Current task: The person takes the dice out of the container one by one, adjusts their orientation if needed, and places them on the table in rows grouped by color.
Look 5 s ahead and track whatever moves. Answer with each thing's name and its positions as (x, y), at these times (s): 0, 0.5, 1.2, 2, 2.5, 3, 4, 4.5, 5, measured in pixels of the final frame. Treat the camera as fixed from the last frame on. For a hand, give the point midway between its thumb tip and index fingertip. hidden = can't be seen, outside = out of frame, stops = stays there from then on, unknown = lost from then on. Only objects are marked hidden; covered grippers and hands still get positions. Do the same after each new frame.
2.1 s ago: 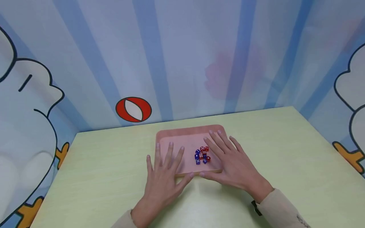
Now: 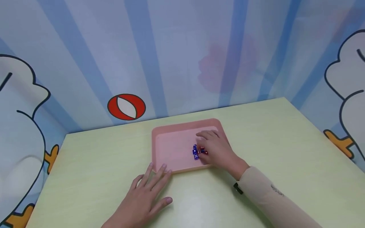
red die: (199, 151) (199, 151) (198, 151) (187, 178) (179, 188) (178, 191) stops
right hand: (197, 151) (197, 151) (197, 150) (186, 173) (178, 183) (178, 187) (182, 163) (200, 145) (206, 150)

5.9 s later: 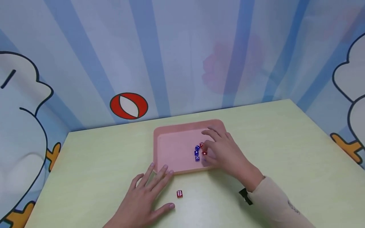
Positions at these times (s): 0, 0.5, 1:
red die: (205, 153) (196, 168) (191, 182)
right hand: (203, 152) (196, 165) (191, 178)

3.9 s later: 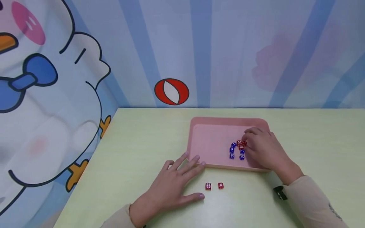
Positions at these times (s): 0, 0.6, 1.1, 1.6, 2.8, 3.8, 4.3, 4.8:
red die: (245, 143) (246, 146) (244, 143) (241, 161) (232, 182) stops
right hand: (239, 141) (240, 145) (239, 141) (236, 159) (228, 179) (228, 162) (235, 145) (238, 144)

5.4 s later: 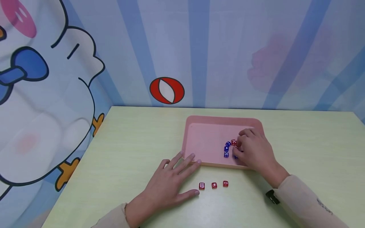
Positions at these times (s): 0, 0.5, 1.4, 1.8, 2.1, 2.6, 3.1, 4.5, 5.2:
red die: (236, 146) (236, 152) (236, 163) (238, 161) (238, 162) (240, 159) (241, 156) (241, 186) (242, 187)
right hand: (233, 147) (231, 145) (237, 164) (236, 160) (236, 156) (232, 159) (235, 156) (235, 182) (232, 165)

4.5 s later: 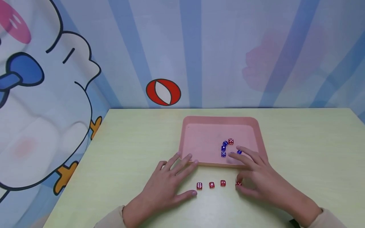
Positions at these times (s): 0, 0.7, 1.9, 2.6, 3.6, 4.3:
red die: (231, 141) (231, 141) (231, 141) (232, 143) (242, 151) (250, 183)
right hand: (233, 180) (229, 163) (226, 140) (227, 141) (238, 150) (243, 177)

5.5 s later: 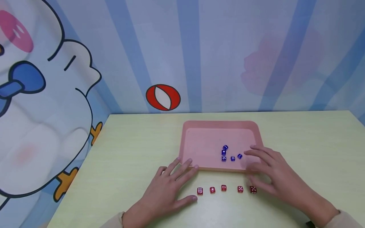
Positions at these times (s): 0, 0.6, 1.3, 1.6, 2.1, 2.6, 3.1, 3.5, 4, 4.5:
blue die: (240, 156) (240, 156) (241, 156) (241, 156) (236, 154) (224, 165) (210, 193) (203, 205) (201, 208) hidden
right hand: (240, 169) (235, 154) (235, 154) (235, 154) (231, 154) (220, 163) (207, 188) (199, 199) (197, 204) (196, 200)

